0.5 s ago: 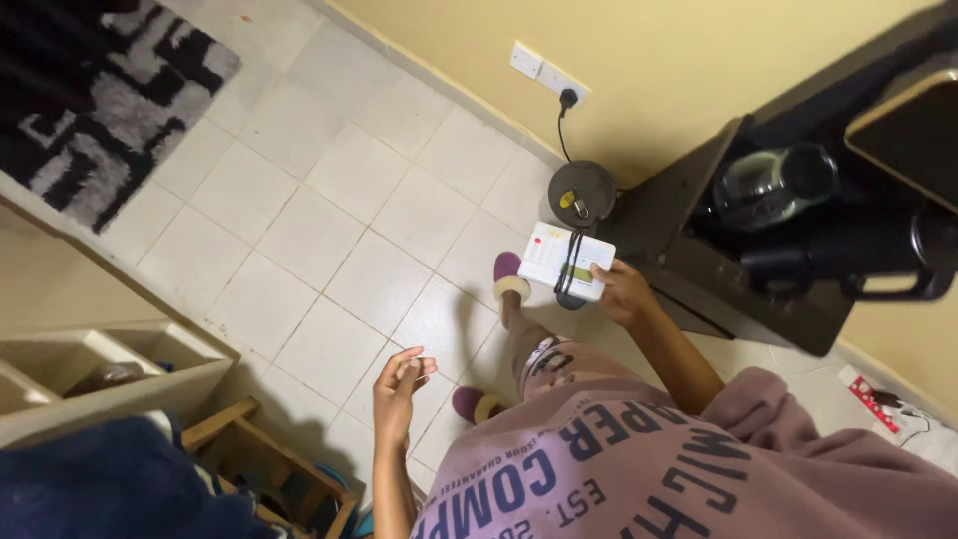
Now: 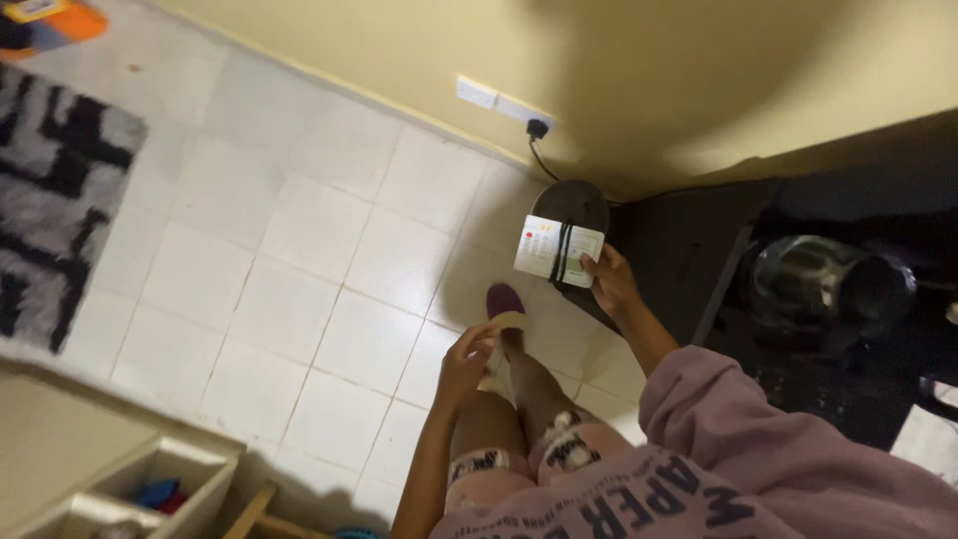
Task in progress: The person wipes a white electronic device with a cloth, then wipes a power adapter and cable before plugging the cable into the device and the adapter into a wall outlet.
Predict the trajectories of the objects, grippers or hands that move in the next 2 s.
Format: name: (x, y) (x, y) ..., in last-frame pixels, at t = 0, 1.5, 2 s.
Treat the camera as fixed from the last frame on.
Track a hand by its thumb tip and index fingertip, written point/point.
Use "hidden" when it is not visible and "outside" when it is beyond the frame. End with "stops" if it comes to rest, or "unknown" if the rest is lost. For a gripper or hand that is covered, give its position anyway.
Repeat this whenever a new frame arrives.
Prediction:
white device wrapped with black cable: (558, 252) (608, 210) (527, 257)
left hand: (490, 339)/(492, 327) (576, 263)/(574, 233) (434, 249)/(427, 202)
right hand: (583, 256)/(582, 242) (629, 215)/(648, 213) (427, 185)/(414, 179)

